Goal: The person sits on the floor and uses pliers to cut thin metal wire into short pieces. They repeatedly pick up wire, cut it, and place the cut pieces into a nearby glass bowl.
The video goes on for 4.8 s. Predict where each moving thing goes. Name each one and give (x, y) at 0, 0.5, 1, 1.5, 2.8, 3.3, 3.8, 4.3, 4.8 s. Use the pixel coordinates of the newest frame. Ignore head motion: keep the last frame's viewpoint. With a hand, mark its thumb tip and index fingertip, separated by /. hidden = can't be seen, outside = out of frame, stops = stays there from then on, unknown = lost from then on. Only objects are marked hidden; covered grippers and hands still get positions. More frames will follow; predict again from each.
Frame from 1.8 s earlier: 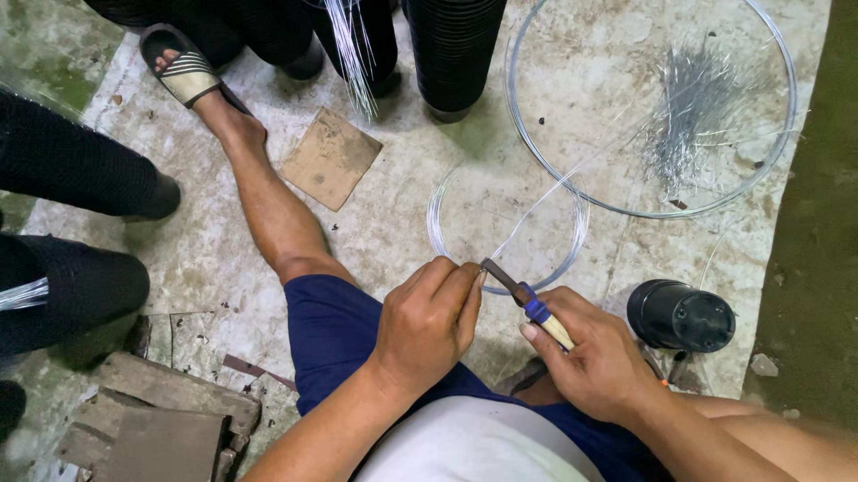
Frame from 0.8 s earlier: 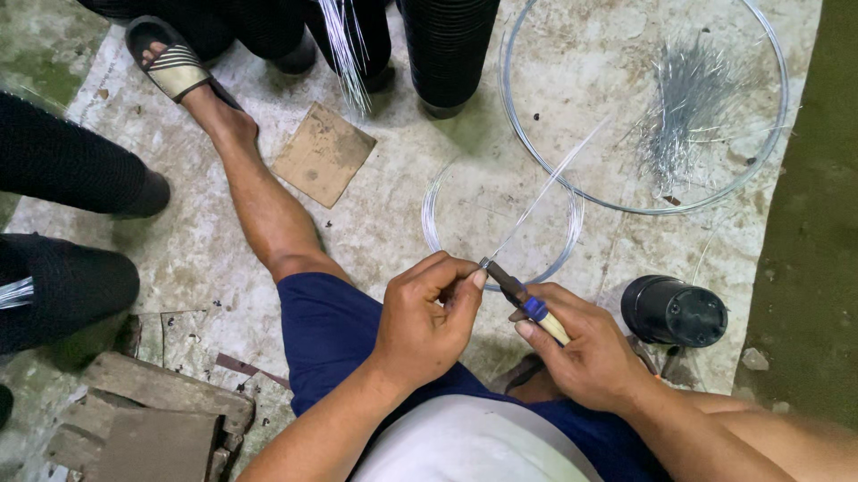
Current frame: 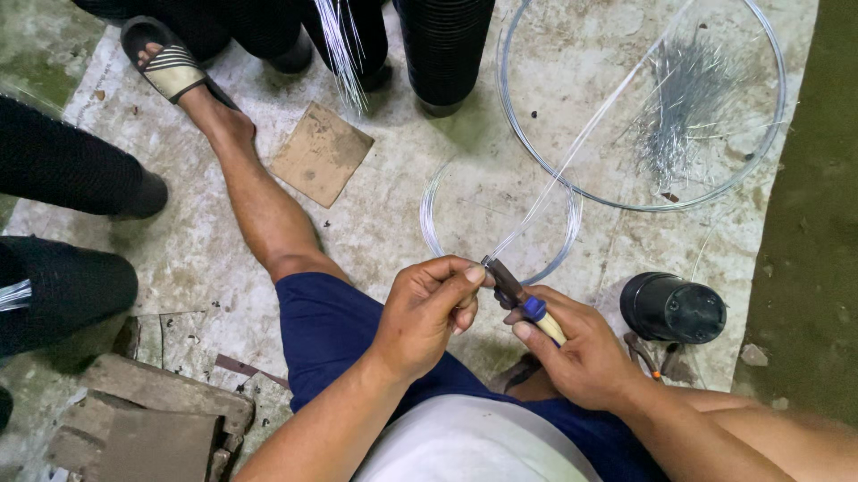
twisted bunch of long wire strands: (576, 147) (586, 155) (572, 158) (562, 154) (556, 156) (555, 154) (556, 164) (552, 156) (554, 174)
left hand: (476, 271)/(489, 283) (471, 275)/(486, 288) (472, 278)/(485, 293) (484, 286)/(475, 266) (475, 280)/(473, 269) (475, 279)/(479, 269) (475, 273)/(487, 286) (474, 275)/(492, 290) (468, 276)/(487, 297)
right hand: (517, 328)/(514, 315) (520, 328)/(517, 304) (522, 325)/(522, 308) (523, 321)/(522, 299) (518, 326)/(517, 302) stops

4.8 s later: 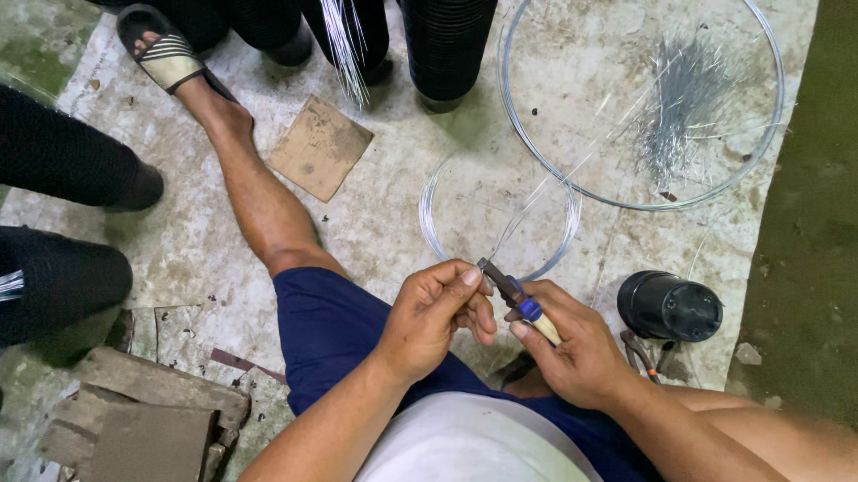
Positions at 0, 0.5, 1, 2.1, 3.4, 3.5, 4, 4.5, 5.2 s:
pliers with blue and cream handles: (526, 307) (530, 309) (528, 302) (547, 281) (617, 225) (643, 231) (696, 291) (709, 315) (709, 315)
twisted bunch of long wire strands: (556, 171) (550, 149) (516, 159) (524, 171) (499, 228) (515, 245) (556, 203) (513, 248) (489, 365)
left hand: (469, 273)/(487, 294) (479, 276)/(497, 292) (479, 277)/(490, 283) (484, 275)/(485, 268) (499, 300)/(502, 305) (505, 308)/(507, 311) (504, 312)/(506, 314) (473, 307)/(471, 303) (445, 374)/(450, 368)
right hand: (517, 329)/(513, 304) (522, 326)/(519, 299) (523, 326)/(514, 308) (533, 307)/(528, 300) (613, 232)/(625, 239) (638, 239)/(669, 238) (669, 303)/(719, 303) (538, 298)/(530, 251) (527, 380)/(515, 366)

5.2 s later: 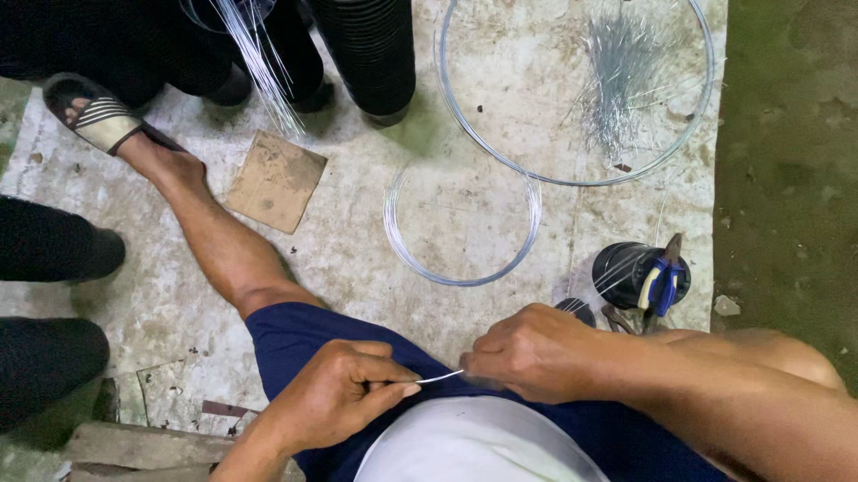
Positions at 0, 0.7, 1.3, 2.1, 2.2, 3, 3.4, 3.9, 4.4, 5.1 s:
twisted bunch of long wire strands: (453, 374) (348, 307) (500, 172) hidden hidden hidden hidden hidden hidden outside
single curved wire strand: hidden hidden hidden hidden hidden hidden (493, 266) (476, 239) (484, 190) (407, 296)
left hand: (411, 392)/(416, 384) (306, 347)/(309, 346) (491, 296)/(493, 302) (461, 305)/(455, 294) (458, 306)/(454, 293) (457, 286)/(464, 283) (468, 273)/(471, 270) (464, 238)/(462, 232) (475, 202)/(475, 184) (306, 260)/(220, 234)
right hand: (493, 381)/(479, 369) (616, 246)/(596, 236) (497, 266)/(491, 269) (664, 77)/(667, 72) (651, 85)/(654, 75) (655, 145)/(661, 121) (640, 147)/(644, 119) (619, 152)/(620, 127) (521, 114)/(523, 104) (593, 110)/(584, 78)

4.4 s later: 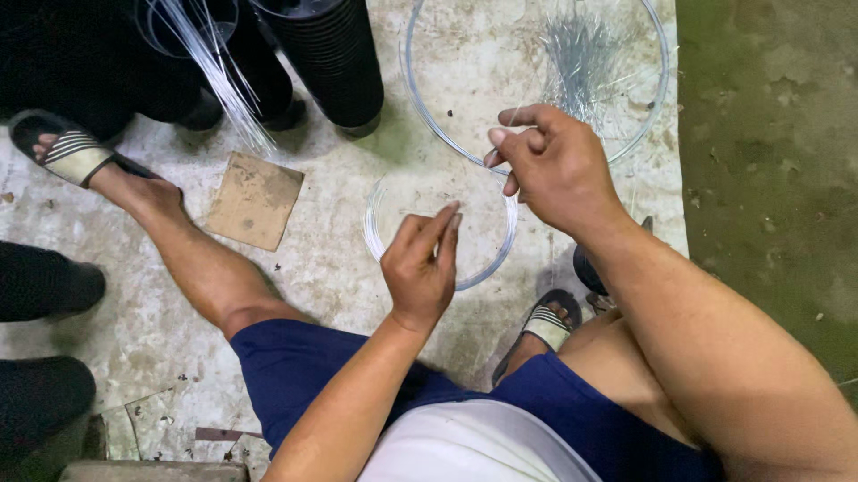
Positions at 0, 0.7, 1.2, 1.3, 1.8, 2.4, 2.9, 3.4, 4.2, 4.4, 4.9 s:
twisted bunch of long wire strands: hidden (539, 11) hidden hidden hidden hidden hidden hidden (600, 91) (608, 73) hidden
single curved wire strand: (463, 208) (392, 313) (424, 345) (430, 351) (464, 386) (433, 213) (419, 217) (375, 267) (399, 265) (404, 269) (408, 290)
left hand: (455, 219)/(453, 203) (294, 280)/(210, 258) (277, 247)/(288, 224) (287, 236)/(301, 211) (373, 214)/(384, 197) (422, 241)/(432, 231) (399, 225)/(413, 216) (338, 212)/(356, 198) (298, 231)/(313, 220) (259, 246)/(271, 230) (220, 299)/(250, 282)
right hand: (493, 136)/(495, 127) (556, 131)/(547, 102) (493, 190)/(477, 160) (452, 235)/(430, 208) (429, 296)/(411, 292) (449, 226)/(446, 188) (432, 249)/(425, 206) (413, 293)/(408, 272) (454, 264)/(457, 257) (477, 264)/(479, 255) (512, 273)/(519, 267)

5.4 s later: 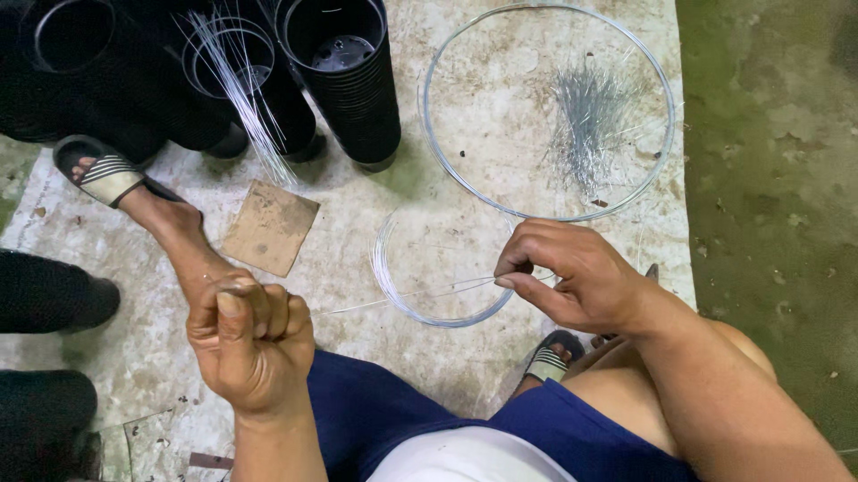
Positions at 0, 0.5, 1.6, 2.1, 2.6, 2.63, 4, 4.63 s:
single curved wire strand: (409, 296) (468, 239) (419, 255) (338, 259) (390, 251) (390, 250) (335, 357) (364, 425)
left hand: (229, 303)/(253, 291) (309, 273)/(262, 254) (458, 274)/(462, 269) (451, 273)/(454, 266) (453, 275)/(456, 273) (453, 276)/(456, 274) (450, 296)/(446, 299) (444, 292)/(446, 305)
right hand: (503, 285)/(509, 275) (492, 242)/(499, 239) (473, 281)/(472, 281) (473, 271)/(470, 276) (475, 275)/(471, 276) (474, 276)/(470, 276) (466, 296)/(464, 304) (473, 308)/(460, 285)

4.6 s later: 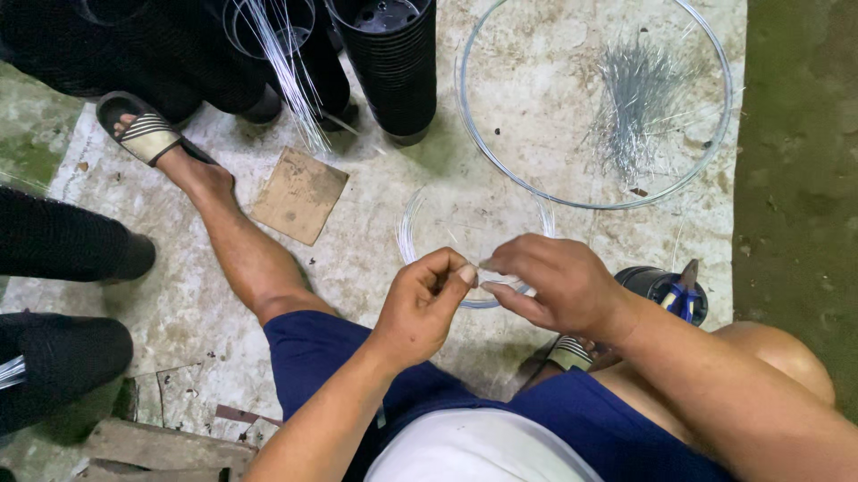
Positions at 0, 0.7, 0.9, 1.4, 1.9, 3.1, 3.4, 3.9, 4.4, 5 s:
twisted bunch of long wire strands: (440, 230) (435, 214) (445, 206) (476, 222) (491, 246) (485, 242) (488, 251) (342, 196) (292, 103) hidden
single curved wire strand: (381, 402) (372, 280) (501, 281) hidden hidden hidden hidden hidden hidden hidden
left hand: (471, 276)/(471, 290) (477, 284)/(474, 288) (478, 290)/(479, 303) (473, 271)/(469, 251) (485, 269)/(489, 261) (487, 247)/(491, 216) (483, 250)/(484, 238) (357, 179)/(351, 170) (303, 138)/(293, 137) (337, 233)/(341, 215)
right hand: (500, 296)/(489, 271) (491, 284)/(489, 286) (495, 294)/(492, 286) (492, 276)/(491, 266) (504, 246)/(511, 260) (498, 244)/(496, 245) (489, 252)/(491, 256) (504, 236)/(506, 235) (505, 234)/(504, 232) (496, 240)/(497, 236)

